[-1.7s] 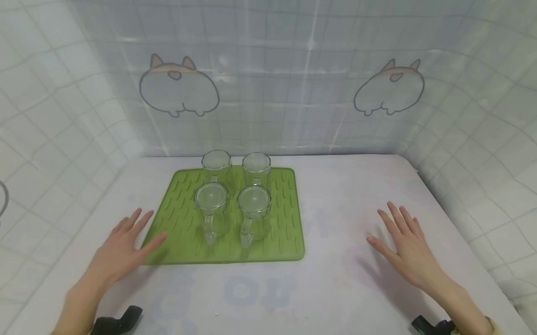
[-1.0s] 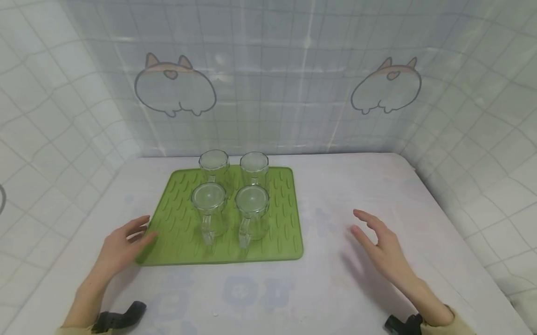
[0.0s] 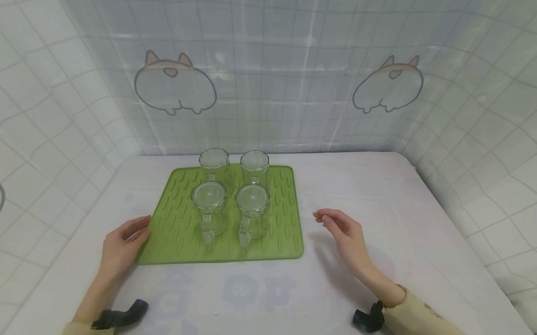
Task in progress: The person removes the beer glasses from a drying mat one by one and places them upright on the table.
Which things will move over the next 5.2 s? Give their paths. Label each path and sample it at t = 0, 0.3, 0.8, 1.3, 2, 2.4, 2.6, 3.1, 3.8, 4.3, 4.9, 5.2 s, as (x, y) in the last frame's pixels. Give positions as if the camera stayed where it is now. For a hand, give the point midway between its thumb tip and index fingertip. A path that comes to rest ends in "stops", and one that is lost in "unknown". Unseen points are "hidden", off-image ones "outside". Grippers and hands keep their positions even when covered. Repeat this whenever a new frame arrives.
clear glass beer mug: (253, 212) (253, 212) (253, 212) (253, 212) (253, 212) (253, 212) (253, 212) (253, 211) (255, 210) (262, 208) (277, 206) (280, 207)
right hand: (313, 217) (301, 218) (284, 222) (263, 227) (242, 231) (232, 232) (231, 231) (232, 230) (234, 230) (243, 228) (259, 227) (264, 228)

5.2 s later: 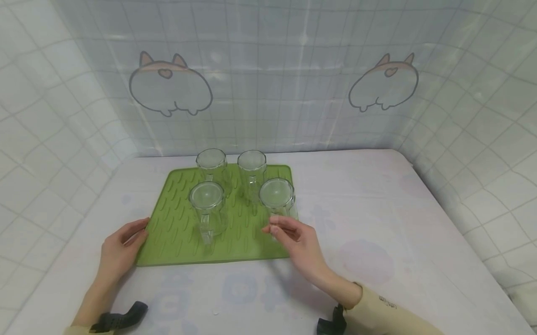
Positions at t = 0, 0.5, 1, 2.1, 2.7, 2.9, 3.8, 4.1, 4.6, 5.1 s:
clear glass beer mug: (278, 206) (284, 206) (292, 205) (303, 203) stops
left hand: (136, 227) (136, 227) (136, 227) (135, 226) (134, 225) (135, 220) (166, 207) (189, 209) (229, 213) (252, 211)
right hand: (262, 227) (269, 228) (276, 228) (286, 228) (286, 229) (286, 229) (286, 231) stops

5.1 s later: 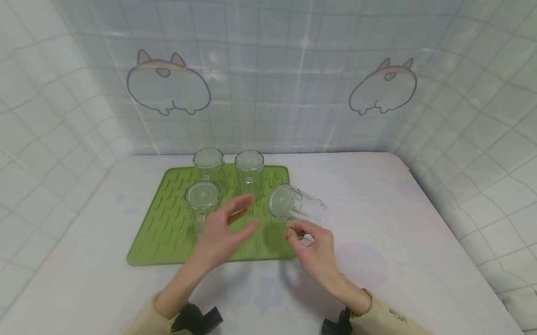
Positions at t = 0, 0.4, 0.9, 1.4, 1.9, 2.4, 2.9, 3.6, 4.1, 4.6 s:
left hand: (248, 211) (258, 210) (268, 208) (269, 206) (268, 206) (268, 207) (266, 207) stops
right hand: (281, 234) (281, 234) (280, 235) (277, 236) (274, 238) (273, 243) (271, 243) (275, 240) (290, 238) (300, 233)

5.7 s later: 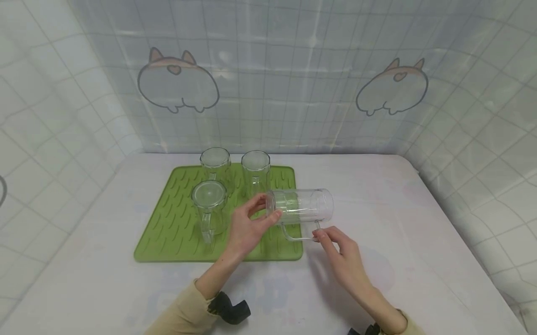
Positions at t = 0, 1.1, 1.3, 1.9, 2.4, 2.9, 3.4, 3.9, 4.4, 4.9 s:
clear glass beer mug: (300, 207) (306, 204) (305, 205) (305, 206) (308, 206) (311, 206) (324, 205) (332, 204) (338, 205) (343, 201)
left hand: (270, 206) (273, 211) (273, 213) (277, 219) (278, 220) (276, 220) (259, 215) (218, 204) (149, 198) (138, 213)
right hand: (310, 236) (323, 226) (324, 225) (329, 222) (329, 224) (328, 224) (336, 223) (340, 221) (345, 221) (347, 217)

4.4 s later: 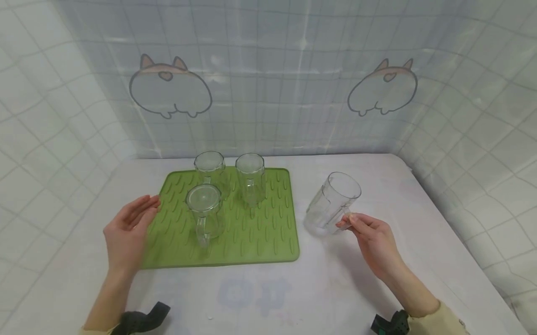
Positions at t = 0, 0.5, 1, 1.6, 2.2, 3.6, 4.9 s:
clear glass beer mug: (332, 204) (337, 200) (341, 194) (348, 188) (363, 179) (370, 173) (370, 172)
left hand: (143, 203) (132, 219) (133, 225) stops
right hand: (340, 219) (341, 216) (345, 210) (351, 202) (364, 191) (374, 181) (382, 180)

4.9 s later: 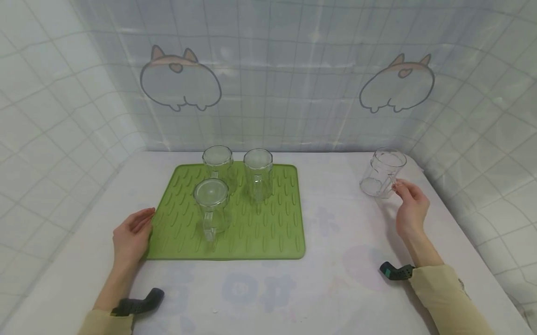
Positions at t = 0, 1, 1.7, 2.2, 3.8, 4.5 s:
right hand: (394, 181) (387, 180) (339, 184) (314, 183) (251, 185) (247, 183)

